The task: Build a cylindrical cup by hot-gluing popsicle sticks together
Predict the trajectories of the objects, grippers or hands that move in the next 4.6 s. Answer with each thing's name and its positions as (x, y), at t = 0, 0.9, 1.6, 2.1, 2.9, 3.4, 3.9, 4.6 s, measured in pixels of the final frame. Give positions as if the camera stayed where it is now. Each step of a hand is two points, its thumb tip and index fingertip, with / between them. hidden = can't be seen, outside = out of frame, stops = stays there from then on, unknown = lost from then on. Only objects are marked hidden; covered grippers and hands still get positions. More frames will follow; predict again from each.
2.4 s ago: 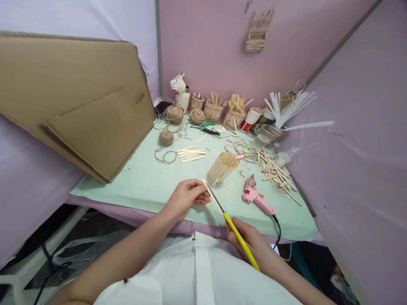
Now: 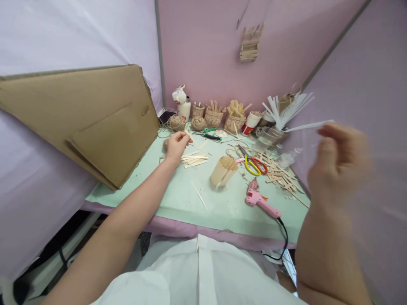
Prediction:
wooden popsicle stick: (189, 136) (219, 177) (228, 177) (226, 177) (227, 176) (227, 175) (227, 176) (234, 181)
left hand: (189, 137)/(189, 139) (217, 174)/(216, 176) (223, 177)/(234, 160) (224, 186)/(229, 152) (223, 181)/(228, 156) (223, 181)/(227, 156) (223, 181)/(227, 156) (223, 170)/(224, 164)
right hand: (326, 139)/(320, 122) (228, 169)/(226, 167) (235, 177)/(232, 178) (234, 177)/(230, 178) (233, 175)/(228, 176) (233, 175)/(228, 170) (233, 176)/(227, 172) (243, 175)/(242, 181)

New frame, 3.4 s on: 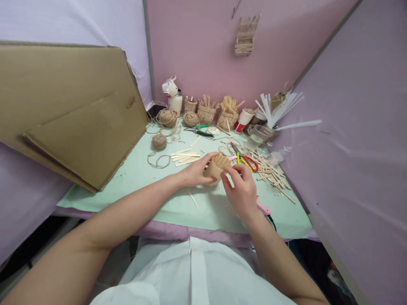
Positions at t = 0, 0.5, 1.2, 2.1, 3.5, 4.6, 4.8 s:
yellow and red scissors: (243, 158) (243, 158) (243, 158) (241, 157) (241, 207) (256, 200) (267, 188)
wooden popsicle stick: (220, 174) (220, 174) (227, 181) (216, 184) (221, 204) (225, 225) (227, 229)
left hand: (216, 180)/(220, 154) (215, 180)/(220, 154) (216, 169)/(217, 163) (218, 178)/(215, 181) (227, 191)/(222, 192) (231, 209)/(225, 211) (234, 216)/(228, 218)
right hand: (226, 174)/(221, 169) (226, 175)/(219, 171) (237, 175)/(235, 180) (245, 164)/(245, 163) (240, 219)/(236, 224) (238, 213)/(243, 210) (242, 200)/(242, 195)

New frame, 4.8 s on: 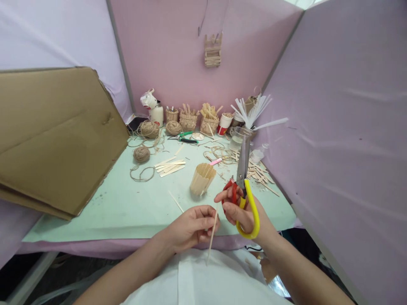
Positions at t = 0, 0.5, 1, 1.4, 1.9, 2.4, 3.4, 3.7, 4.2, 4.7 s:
yellow and red scissors: (244, 188) (233, 186) (226, 220) (223, 221) (223, 222) (222, 223) (229, 218) (252, 176) (243, 177) (246, 178)
wooden popsicle stick: (212, 235) (211, 228) (204, 222) (206, 223) (207, 223) (208, 224) (209, 227) (209, 219) (205, 208) (199, 194)
left hand: (217, 220)/(213, 223) (219, 206)/(217, 212) (208, 199)/(207, 203) (209, 198)/(207, 204) (210, 199)/(206, 205) (210, 199)/(206, 205) (211, 202)/(207, 207) (211, 202)/(209, 205) (205, 198)/(203, 198) (201, 190)/(198, 193)
right hand: (224, 203)/(225, 197) (217, 200)/(225, 194) (221, 230)/(231, 239) (219, 230)/(228, 239) (217, 229)/(227, 240) (216, 231)/(227, 240) (223, 227)/(232, 236) (244, 182)/(252, 185) (249, 180)/(250, 177) (235, 197)/(233, 199)

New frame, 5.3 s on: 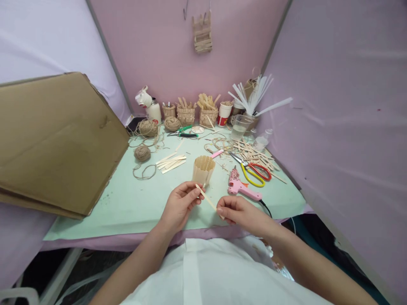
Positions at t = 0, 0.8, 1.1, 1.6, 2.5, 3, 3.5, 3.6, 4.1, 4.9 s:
wooden popsicle stick: (209, 200) (192, 194) (193, 193) stops
pink hot glue gun: (238, 186) (237, 187) (247, 198) (231, 201) (230, 199) (231, 199) (233, 195) stops
left hand: (202, 189)/(201, 187) (186, 192)/(185, 190) (186, 192)/(186, 191) (189, 197)/(189, 196) (189, 198)/(190, 196) (188, 198)/(189, 196) (187, 198)/(189, 196) stops
right hand: (214, 209)/(221, 218) (242, 190)/(241, 188) (253, 208)/(240, 201) (238, 208)/(230, 214) (237, 204)/(230, 212) (238, 203)/(225, 203) (240, 199)/(228, 198) (240, 198)/(228, 198) (240, 197)/(232, 202) (240, 200)/(234, 205)

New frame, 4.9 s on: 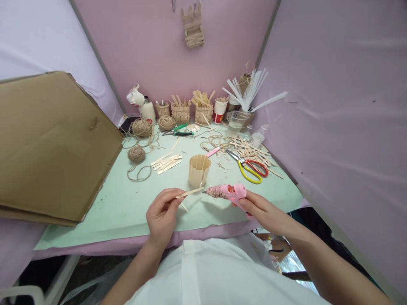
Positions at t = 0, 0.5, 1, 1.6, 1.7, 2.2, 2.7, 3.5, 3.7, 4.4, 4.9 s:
wooden popsicle stick: (191, 192) (194, 194) (206, 195) (210, 181) (208, 184) (206, 183) (205, 184) (203, 177) stops
pink hot glue gun: (230, 193) (237, 182) (228, 191) stops
left hand: (181, 197)/(182, 195) (189, 198)/(191, 195) (202, 200)/(209, 193) (194, 194)/(196, 154) (195, 194)/(200, 160) (197, 190)/(201, 166) (197, 190)/(201, 166) (205, 188)/(199, 161) stops
right hand: (237, 198)/(231, 204) (238, 187)/(242, 183) (206, 197)/(208, 200) (219, 175)/(219, 178) (216, 178)/(215, 180) (213, 178)/(212, 181) (212, 178)/(211, 180) (209, 175)/(208, 176) (210, 174)/(208, 176) (211, 172)/(203, 175) (210, 173)/(202, 175)

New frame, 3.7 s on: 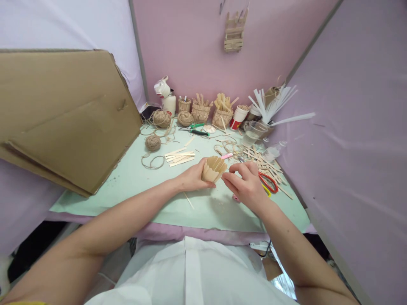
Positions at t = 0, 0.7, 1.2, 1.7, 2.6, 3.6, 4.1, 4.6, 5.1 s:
popsicle stick cup: (214, 169) (213, 169) (213, 169) (213, 169) (211, 170) (207, 158) (208, 162) (209, 164) (209, 165)
left hand: (216, 187)/(214, 162) (216, 186)/(214, 164) (216, 186)/(214, 164) (216, 186)/(214, 163) (216, 178)/(218, 160) (207, 160)/(212, 154) (212, 170)/(215, 153) (210, 183)/(212, 158) (210, 175)/(213, 156)
right hand: (226, 176)/(223, 178) (227, 175)/(219, 176) (226, 176)/(218, 176) (226, 175)/(220, 175) (214, 160)/(218, 153) (208, 177)/(214, 154) (214, 176)/(217, 153) (208, 179)/(214, 158) (208, 179)/(212, 159)

